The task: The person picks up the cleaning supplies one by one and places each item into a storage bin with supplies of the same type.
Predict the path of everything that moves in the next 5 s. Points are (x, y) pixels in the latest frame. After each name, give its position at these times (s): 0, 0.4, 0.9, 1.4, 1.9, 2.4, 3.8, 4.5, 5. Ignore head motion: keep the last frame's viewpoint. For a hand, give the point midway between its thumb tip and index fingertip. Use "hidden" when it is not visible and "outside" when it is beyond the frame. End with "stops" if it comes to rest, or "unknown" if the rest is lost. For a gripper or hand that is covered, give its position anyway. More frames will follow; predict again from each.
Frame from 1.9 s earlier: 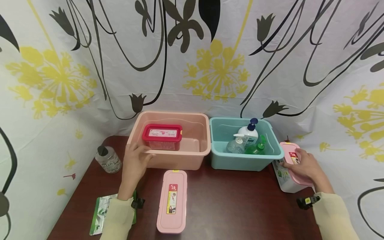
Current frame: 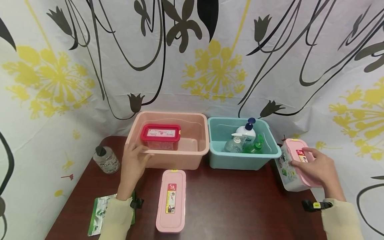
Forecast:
pink-lidded laundry pod box: (296, 165) (300, 162) (303, 158) (305, 153) (300, 149) (292, 145) (266, 139) (254, 137) (245, 134)
right hand: (301, 155) (305, 154) (310, 150) (315, 145) (311, 141) (303, 137) (275, 129) (262, 126) (254, 124)

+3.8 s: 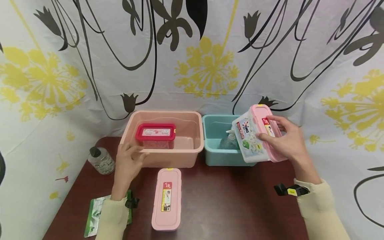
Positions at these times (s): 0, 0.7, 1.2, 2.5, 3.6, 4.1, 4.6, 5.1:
pink-lidded laundry pod box: (259, 135) (247, 133) (237, 130) (216, 120) (196, 118) (192, 124) (189, 126) (187, 136)
right hand: (267, 125) (254, 122) (246, 120) (224, 109) (202, 106) (194, 112) (191, 116) (193, 111)

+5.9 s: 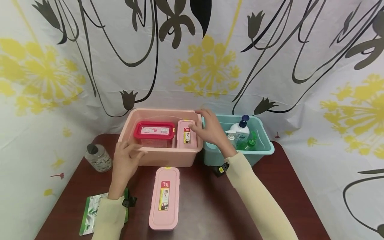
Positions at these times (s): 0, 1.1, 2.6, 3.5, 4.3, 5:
right hand: (196, 118) (207, 134) (240, 144) (258, 151) (262, 155) (262, 155)

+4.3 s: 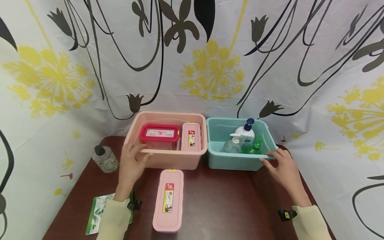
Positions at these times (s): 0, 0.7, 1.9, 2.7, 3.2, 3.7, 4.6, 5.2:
pink-lidded laundry pod box: (168, 200) (168, 200) (168, 200) (169, 199) (167, 199) (164, 195) (161, 184) (160, 171)
left hand: (152, 150) (153, 155) (173, 175) (179, 187) (176, 188) (175, 187) (170, 180) (167, 171)

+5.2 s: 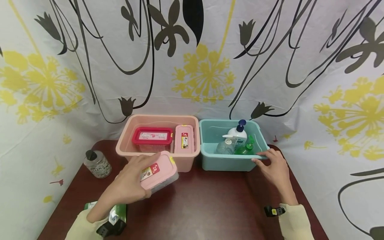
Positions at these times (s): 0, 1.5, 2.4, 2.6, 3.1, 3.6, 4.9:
pink-lidded laundry pod box: (152, 174) (152, 148) (151, 139) (151, 138) (152, 136) (152, 134) (154, 139)
left hand: (159, 174) (152, 150) (152, 140) (151, 138) (153, 135) (155, 133) (159, 138)

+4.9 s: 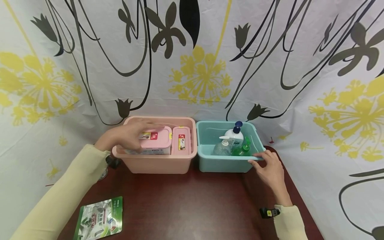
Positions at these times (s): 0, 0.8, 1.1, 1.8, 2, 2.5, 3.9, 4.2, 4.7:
pink-lidded laundry pod box: (151, 140) (150, 142) (149, 146) (148, 149) stops
left hand: (156, 139) (155, 142) (154, 135) (157, 135) (157, 137) (151, 136) (131, 155) (124, 162) (118, 173)

